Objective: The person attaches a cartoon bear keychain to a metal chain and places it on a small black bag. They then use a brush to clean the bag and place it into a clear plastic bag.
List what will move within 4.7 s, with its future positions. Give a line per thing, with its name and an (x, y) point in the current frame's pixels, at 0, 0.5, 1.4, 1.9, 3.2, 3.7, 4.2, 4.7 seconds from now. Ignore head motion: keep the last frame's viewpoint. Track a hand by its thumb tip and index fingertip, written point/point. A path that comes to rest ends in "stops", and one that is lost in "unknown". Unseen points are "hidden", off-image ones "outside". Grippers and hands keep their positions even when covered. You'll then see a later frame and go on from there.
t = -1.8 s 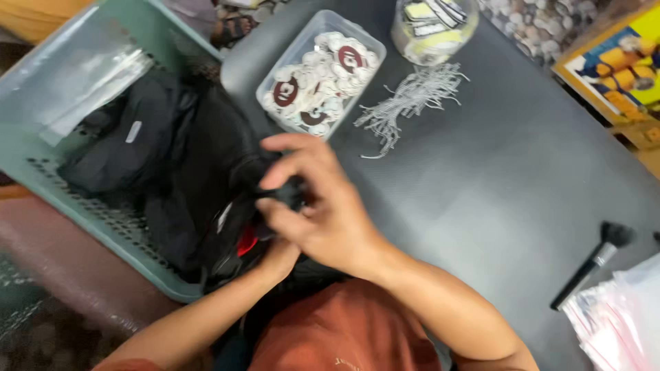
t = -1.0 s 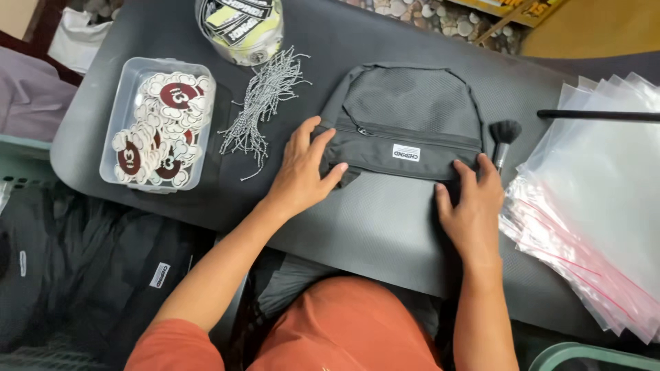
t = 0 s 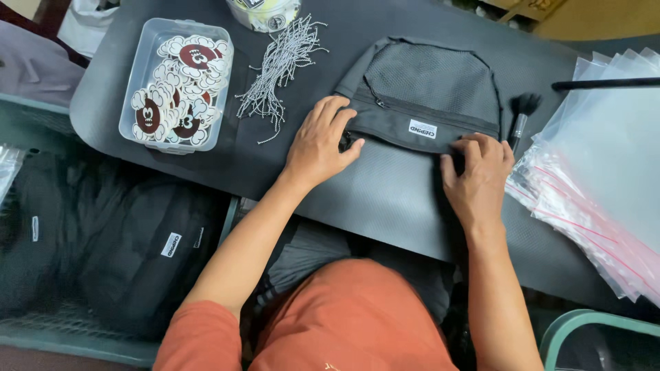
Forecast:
small black bag: (423, 97) (426, 96) (423, 103) (421, 110) (413, 110) stops
cartoon bear keychain tag: (147, 115) (147, 115) (147, 115) (147, 115) (147, 115) (147, 118) (133, 97) (308, 105)
left hand: (360, 141)/(353, 114) (369, 132)/(359, 114) (353, 127)/(357, 120) (360, 140)/(358, 131) (165, 55)/(152, 63) (165, 114)/(153, 94) (144, 85)/(126, 73) (305, 82)/(294, 91)
right hand: (446, 159)/(456, 148) (425, 133)/(434, 127) (380, 144)/(387, 126) (379, 149)/(384, 137) (380, 142)/(385, 138) (380, 143)/(385, 137) (379, 144)/(385, 138) (384, 139)/(389, 133)

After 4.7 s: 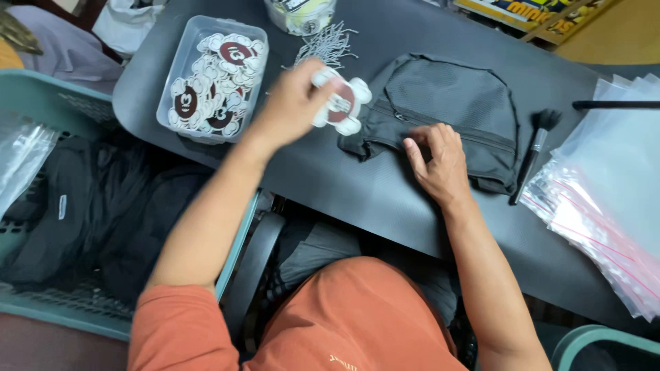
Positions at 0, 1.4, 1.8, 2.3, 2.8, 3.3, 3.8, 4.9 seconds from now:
cartoon bear keychain tag: (341, 102) (424, 126) stops
metal ball chain: hidden hidden hidden hidden hidden (284, 57) (292, 57) (398, 80)
left hand: (339, 81)/(327, 89) (328, 90)/(320, 81) (306, 80)/(299, 73) (295, 61)/(288, 65) (295, 50)/(291, 53) (284, 24)/(284, 35) (299, 31)/(293, 40) (383, 77)/(380, 84)
right hand: (407, 142)/(412, 136) (457, 125)/(470, 112) (449, 128)/(451, 126) (445, 130)/(445, 131) (443, 130)/(445, 132) (442, 131)/(443, 131) (440, 133)/(442, 134) (438, 131)/(443, 114)

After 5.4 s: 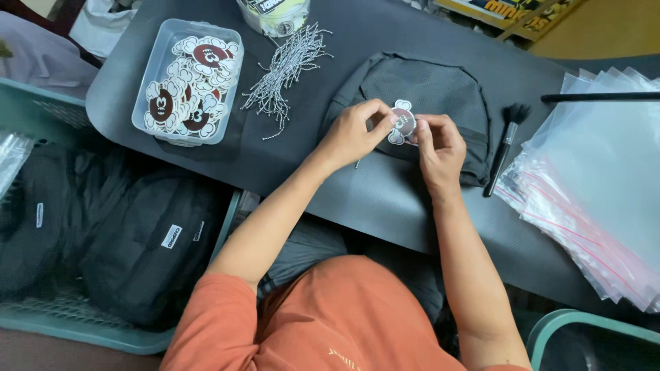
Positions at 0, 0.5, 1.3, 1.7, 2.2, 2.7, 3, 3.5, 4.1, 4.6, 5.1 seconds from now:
cartoon bear keychain tag: (403, 123) (400, 122) (407, 97) (401, 102) (401, 110) (400, 107) (401, 106) (405, 105) (406, 104) stops
metal ball chain: (392, 130) (427, 152) (419, 163) (408, 163) (404, 160) (400, 120) (397, 124) (396, 127) (394, 126) stops
left hand: (392, 118)/(393, 117) (387, 130)/(377, 109) (392, 103)/(387, 102) (388, 102)/(385, 106) (389, 103)/(385, 108) (390, 103)/(387, 108) (389, 104)/(387, 108) (390, 103)/(388, 109) (391, 105)/(389, 110) (385, 106)/(391, 111) (391, 120)/(398, 110)
right hand: (421, 121)/(416, 117) (467, 116)/(467, 130) (437, 116)/(439, 107) (427, 120)/(430, 107) (413, 123)/(412, 118) (403, 122)/(402, 115) stops

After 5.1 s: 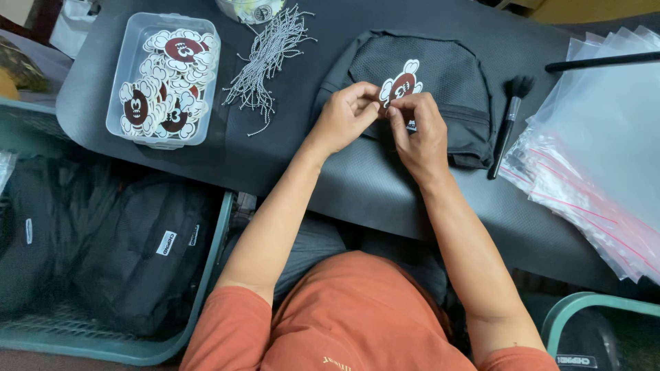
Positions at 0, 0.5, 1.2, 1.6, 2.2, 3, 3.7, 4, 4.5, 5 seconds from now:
cartoon bear keychain tag: (402, 86) (398, 86) (389, 100) (379, 104) (377, 105) (377, 106) (377, 104) stops
metal ball chain: (386, 106) (388, 103) (371, 115) (359, 122) (343, 128) (346, 129) (343, 125) (338, 114) (333, 121) (334, 119)
left hand: (382, 105)/(389, 94) (385, 105)/(388, 99) (354, 121)/(352, 119) (343, 130)/(342, 126) (322, 131)/(321, 130) (336, 141)/(333, 131) (336, 128)/(331, 126) (334, 125)/(331, 122) (330, 132)/(329, 119) (329, 128)/(330, 124)
right hand: (390, 105)/(393, 103) (391, 106)/(393, 102) (399, 121)/(391, 114) (380, 137)/(376, 117) (365, 131)/(358, 127) (359, 135)/(353, 128) (349, 133)/(350, 122) (334, 137)/(338, 120) (332, 128)/(339, 122) (336, 125)/(338, 119)

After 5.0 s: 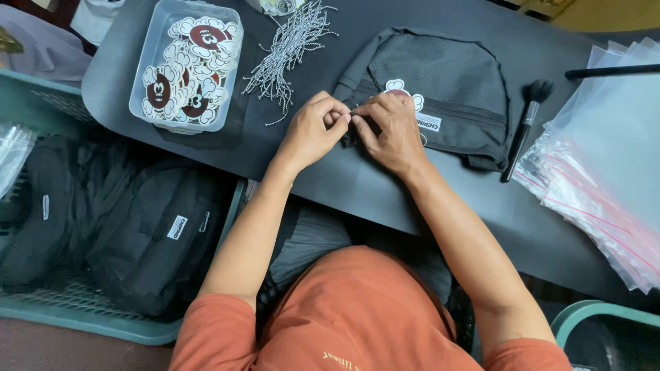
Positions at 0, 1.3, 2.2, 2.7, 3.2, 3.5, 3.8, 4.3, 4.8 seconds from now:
left hand: (346, 122)/(346, 118) (352, 117)/(354, 110) (349, 116)/(350, 112) (345, 112)/(349, 109) (335, 102)/(343, 96) (337, 104)/(344, 98) (341, 107)/(346, 102) (338, 112)/(343, 111) (334, 112)/(340, 110)

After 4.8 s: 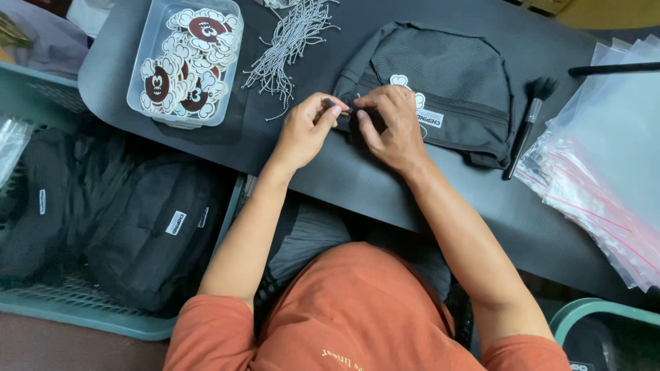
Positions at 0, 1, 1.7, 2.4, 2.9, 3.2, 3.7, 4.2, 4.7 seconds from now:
cartoon bear keychain tag: (401, 92) (398, 93) (397, 93) (397, 94) (395, 99) (396, 100) (376, 112) stops
metal ball chain: (355, 102) (352, 111) (351, 112) (354, 113) (369, 114) (373, 111) (386, 107) (383, 100) (385, 83)
left hand: (336, 109)/(342, 106) (339, 108)/(344, 106) (341, 112)/(345, 108) (351, 117)/(347, 106) (350, 115)/(351, 98) (351, 112)/(354, 97) (383, 92)/(384, 65) (382, 80)/(383, 61) (376, 99)/(378, 96)
right hand: (358, 111)/(357, 103) (359, 113)/(362, 112) (357, 114)/(359, 111) (353, 116)/(358, 106) (424, 95)/(421, 96) (412, 129)/(420, 130) (395, 108)/(396, 92) (383, 95)/(384, 96) (422, 79)/(414, 68)

